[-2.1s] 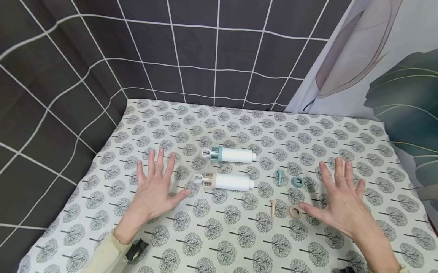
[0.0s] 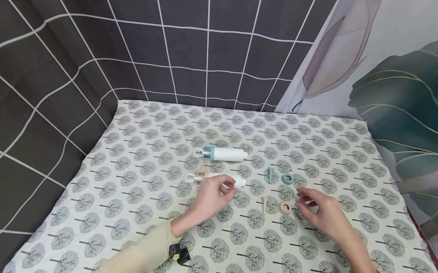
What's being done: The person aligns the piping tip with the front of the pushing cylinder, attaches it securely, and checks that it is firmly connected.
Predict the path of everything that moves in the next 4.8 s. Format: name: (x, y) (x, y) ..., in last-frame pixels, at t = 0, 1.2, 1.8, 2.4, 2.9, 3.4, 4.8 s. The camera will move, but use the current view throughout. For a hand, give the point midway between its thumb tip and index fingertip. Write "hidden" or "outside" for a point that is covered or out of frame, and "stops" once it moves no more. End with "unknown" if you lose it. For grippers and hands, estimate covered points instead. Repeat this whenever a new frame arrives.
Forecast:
left hand: (238, 189) (267, 199) (269, 199) (270, 200) stops
right hand: (301, 199) (297, 208) (293, 211) (289, 211) (287, 210) (287, 210) (291, 209)

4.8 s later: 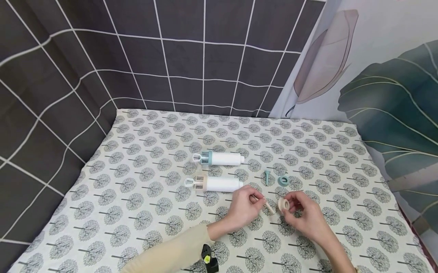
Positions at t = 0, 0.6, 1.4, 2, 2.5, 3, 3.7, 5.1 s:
beige piping tip: (269, 206) (265, 196) (258, 188) (256, 186) (254, 185) (253, 184) (252, 185) (261, 189)
beige coupler ring: (283, 205) (283, 201) (278, 196) (270, 191) (264, 188) (260, 187) (256, 187) (255, 185)
left hand: (268, 203) (261, 193) (254, 186) (250, 183) (248, 182) (248, 183) (250, 186) (253, 190)
right hand: (288, 209) (287, 206) (282, 201) (273, 195) (268, 192) (263, 191) (260, 191) (259, 190)

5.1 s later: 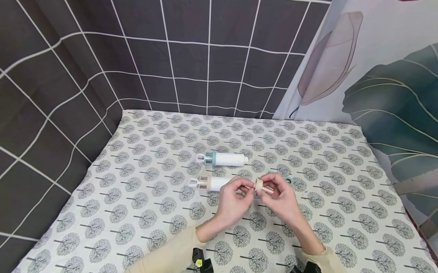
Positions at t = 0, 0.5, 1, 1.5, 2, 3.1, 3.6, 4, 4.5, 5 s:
left hand: (257, 190) (258, 191) (258, 191) (254, 188) (242, 180) (229, 181) (228, 183) (228, 184) (228, 187) (228, 188)

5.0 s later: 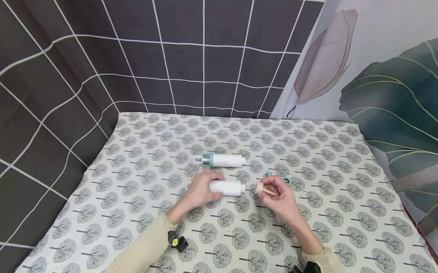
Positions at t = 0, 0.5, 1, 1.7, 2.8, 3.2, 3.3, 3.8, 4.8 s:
beige piping tip: (268, 191) (267, 190) (264, 192) (259, 193) stops
beige coupler ring: (259, 188) (258, 187) (255, 189) (250, 190) stops
right hand: (264, 191) (263, 191) (259, 192) (254, 194) (251, 193) stops

